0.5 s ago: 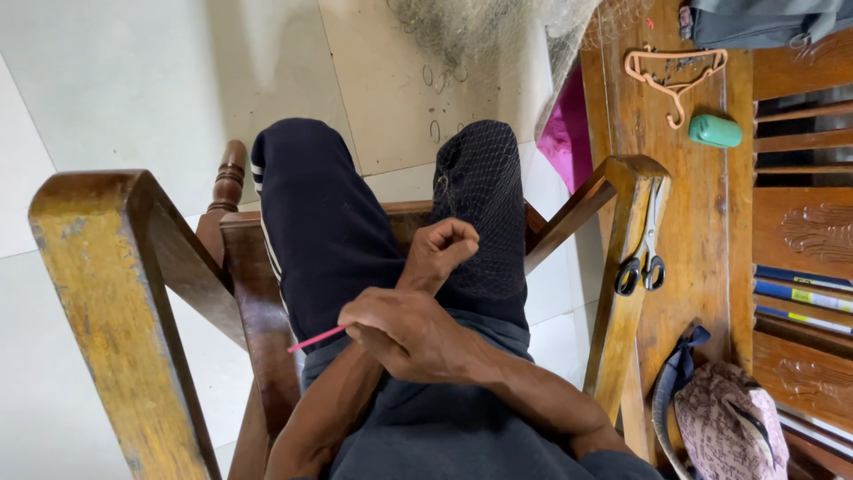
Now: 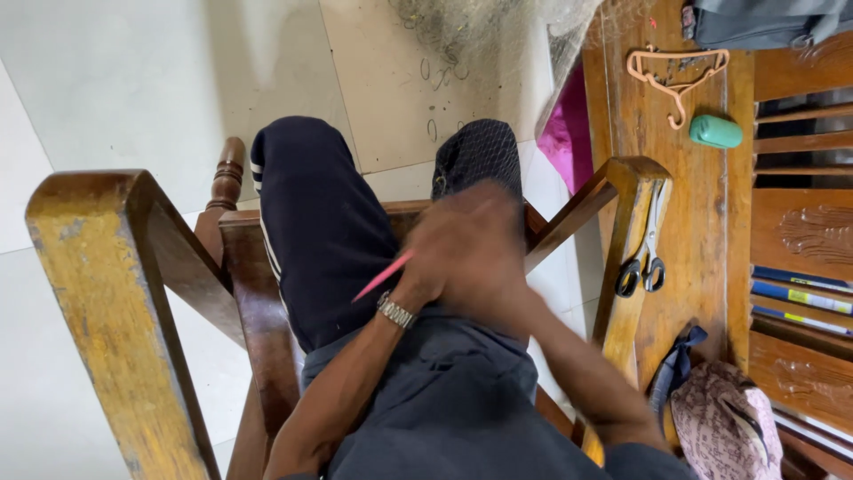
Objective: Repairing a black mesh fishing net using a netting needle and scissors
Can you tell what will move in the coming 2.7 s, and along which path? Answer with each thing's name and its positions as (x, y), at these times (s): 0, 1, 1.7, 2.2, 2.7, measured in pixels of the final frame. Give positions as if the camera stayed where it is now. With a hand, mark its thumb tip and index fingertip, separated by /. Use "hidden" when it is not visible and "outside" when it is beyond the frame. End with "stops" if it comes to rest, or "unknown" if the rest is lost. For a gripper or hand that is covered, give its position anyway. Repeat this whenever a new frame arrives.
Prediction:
pink netting needle: (395, 268) (483, 226) (431, 324) (402, 371) (409, 381)
fine mesh fishing net: (482, 173) (484, 189) (484, 200) stops
right hand: (467, 218)/(479, 204) (491, 223)/(484, 215) (436, 330)/(418, 328) (417, 360)/(402, 359) (428, 366)/(419, 365)

